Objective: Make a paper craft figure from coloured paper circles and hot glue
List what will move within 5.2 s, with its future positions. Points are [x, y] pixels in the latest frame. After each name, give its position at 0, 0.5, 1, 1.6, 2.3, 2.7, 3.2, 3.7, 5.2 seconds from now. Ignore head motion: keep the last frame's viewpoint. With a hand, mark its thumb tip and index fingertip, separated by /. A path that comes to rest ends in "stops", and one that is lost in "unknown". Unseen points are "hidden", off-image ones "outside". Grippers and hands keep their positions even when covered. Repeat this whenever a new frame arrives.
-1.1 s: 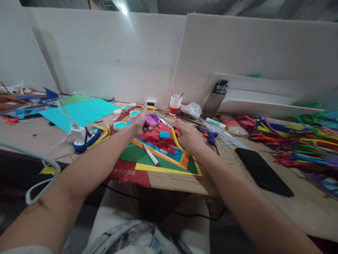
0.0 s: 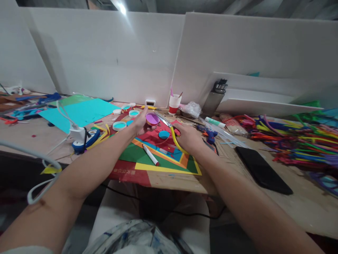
left hand: [148, 104]/[158, 117] [150, 106]/[160, 120] [150, 104]/[160, 117] [150, 105]/[162, 111] [154, 108]/[163, 112] [155, 105]/[163, 114] [149, 102]/[161, 114] [147, 103]/[159, 112] [151, 105]/[161, 118]

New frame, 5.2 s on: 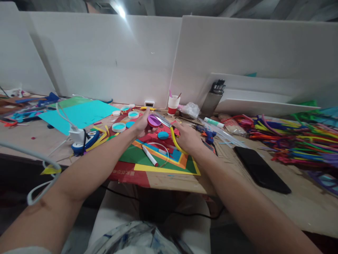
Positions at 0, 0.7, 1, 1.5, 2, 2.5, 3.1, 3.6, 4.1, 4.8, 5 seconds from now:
purple paper-covered cap: [154, 121] [151, 117] [154, 122] [151, 118] [153, 122] [151, 122] [146, 123] [147, 125] [144, 121] [141, 115] [142, 118]
yellow and red scissors: [171, 128] [171, 128] [171, 129] [171, 129] [171, 129] [170, 130] [169, 133] [169, 134] [169, 133] [181, 123] [186, 123]
left hand: [150, 106]/[159, 118] [146, 105]/[158, 115] [149, 107]/[160, 119] [145, 104]/[157, 116] [150, 108]/[159, 119] [148, 106]/[156, 121] [145, 110]/[154, 126] [147, 113]/[155, 129] unknown
right hand: [175, 134]/[171, 124] [175, 134]/[172, 126] [174, 134]/[171, 125] [174, 133]/[172, 126] [174, 135]/[170, 125] [173, 134]/[170, 126] [172, 136]/[169, 129] [173, 137]/[169, 130] [173, 136]/[169, 129] [182, 128]/[180, 125] [188, 128]/[187, 125]

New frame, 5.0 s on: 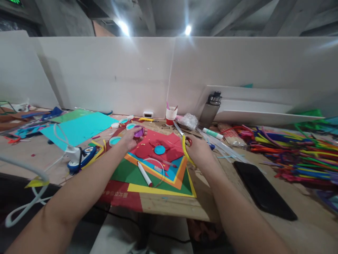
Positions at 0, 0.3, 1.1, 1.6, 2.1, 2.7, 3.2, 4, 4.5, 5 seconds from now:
purple paper-covered cap: [139, 133] [141, 134] [148, 138] [147, 137] [148, 137] [148, 135] [150, 135] [158, 138] stops
yellow and red scissors: [184, 138] [183, 147] hidden hidden [187, 163] stops
blue paper circle: [160, 150] [160, 150] [160, 150] [160, 150] [160, 150] [159, 149] [163, 139] [161, 138] stops
left hand: [141, 127]/[143, 127] [144, 131]/[145, 129] [152, 138]/[153, 137] [152, 137]/[152, 136] [149, 131]/[153, 131] [147, 126]/[153, 127] [148, 128]/[153, 127] [156, 133]/[163, 132] [159, 138]/[162, 134] [159, 137]/[164, 132]
right hand: [186, 143]/[185, 140] [187, 149]/[188, 146] [176, 143]/[176, 143] [177, 139]/[174, 140] [162, 146]/[160, 148] [157, 153]/[160, 146] [162, 143]/[162, 135] [160, 142]/[160, 133] [162, 141]/[160, 133] [164, 142]/[162, 134]

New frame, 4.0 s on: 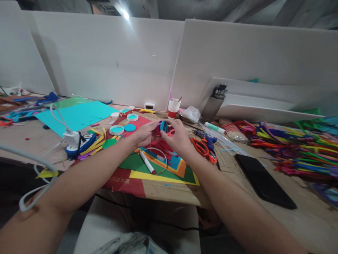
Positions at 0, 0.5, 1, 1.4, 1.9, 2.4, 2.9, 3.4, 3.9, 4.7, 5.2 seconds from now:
purple paper-covered cap: [160, 126] [160, 126] [160, 126] [161, 128] [161, 126] [148, 122] [150, 121] [149, 121] [143, 117] [143, 119] [149, 121]
blue paper circle: [164, 126] [161, 127] [162, 127] [163, 129] [162, 131] [165, 135] [165, 135] [163, 131] [163, 135] [162, 141] [162, 141]
red paper circle: hidden hidden hidden hidden hidden hidden hidden [151, 140] [147, 142] [152, 127] [161, 125]
left hand: [159, 121]/[166, 121] [161, 126]/[165, 122] [162, 125]/[167, 120] [161, 123]/[168, 120] [160, 121]/[167, 122] [147, 113]/[153, 118] [152, 121]/[153, 118] [151, 122]/[152, 119] [143, 115]/[144, 113] [145, 116]/[145, 115] [149, 120]/[150, 118]
right hand: [162, 131]/[163, 121] [164, 130]/[163, 121] [166, 131]/[164, 122] [165, 133]/[164, 124] [167, 130]/[168, 130] [169, 133]/[169, 135] [169, 133]/[167, 134] [167, 131]/[166, 130] [145, 142]/[149, 135] [155, 126]/[154, 122] [157, 126]/[162, 121]

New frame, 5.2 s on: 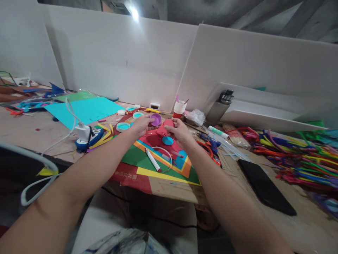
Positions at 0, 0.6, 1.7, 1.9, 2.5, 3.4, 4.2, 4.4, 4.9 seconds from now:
purple paper-covered cap: [156, 120] [161, 125] [165, 127] hidden hidden [163, 124] [162, 124] hidden hidden
left hand: [156, 119]/[158, 118] [162, 118]/[166, 120] [168, 123]/[170, 123] [167, 127]/[169, 124] [164, 123]/[164, 125] [164, 118]/[170, 112] [160, 114]/[170, 121] [160, 115]/[171, 121] [165, 118]/[175, 122]
right hand: [165, 125]/[169, 121] [170, 121]/[173, 121] [169, 124]/[171, 122] [169, 124]/[168, 125] [162, 131]/[164, 118] [168, 125]/[168, 123] [171, 123]/[168, 117] [170, 124]/[167, 119] [169, 124]/[167, 121]

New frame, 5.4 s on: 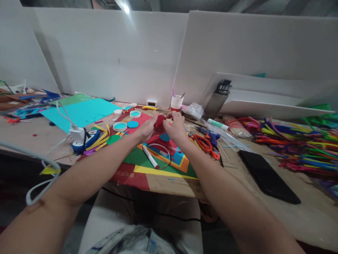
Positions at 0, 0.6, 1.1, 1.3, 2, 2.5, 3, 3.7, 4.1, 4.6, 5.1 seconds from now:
purple paper-covered cap: hidden [158, 123] [179, 141] [177, 139] [159, 118] [156, 117] [156, 117] [151, 109] [150, 108] [152, 110] [153, 111]
yellow and red scissors: [198, 141] [198, 141] [198, 141] [198, 141] [198, 141] [198, 141] [185, 134] [171, 116] [165, 125] stops
red paper circle: [161, 123] [175, 117] [165, 127] [160, 132] [162, 134] stops
left hand: [158, 113]/[167, 118] [156, 115]/[161, 119] [183, 149]/[191, 133] [182, 145]/[189, 131] [159, 113]/[164, 112] [152, 114]/[161, 110] [153, 118]/[161, 107] [150, 107]/[154, 102] [149, 104]/[153, 103] [152, 106]/[157, 103] [153, 107]/[158, 104]
right hand: [165, 120]/[166, 119] [176, 116]/[177, 116] unknown

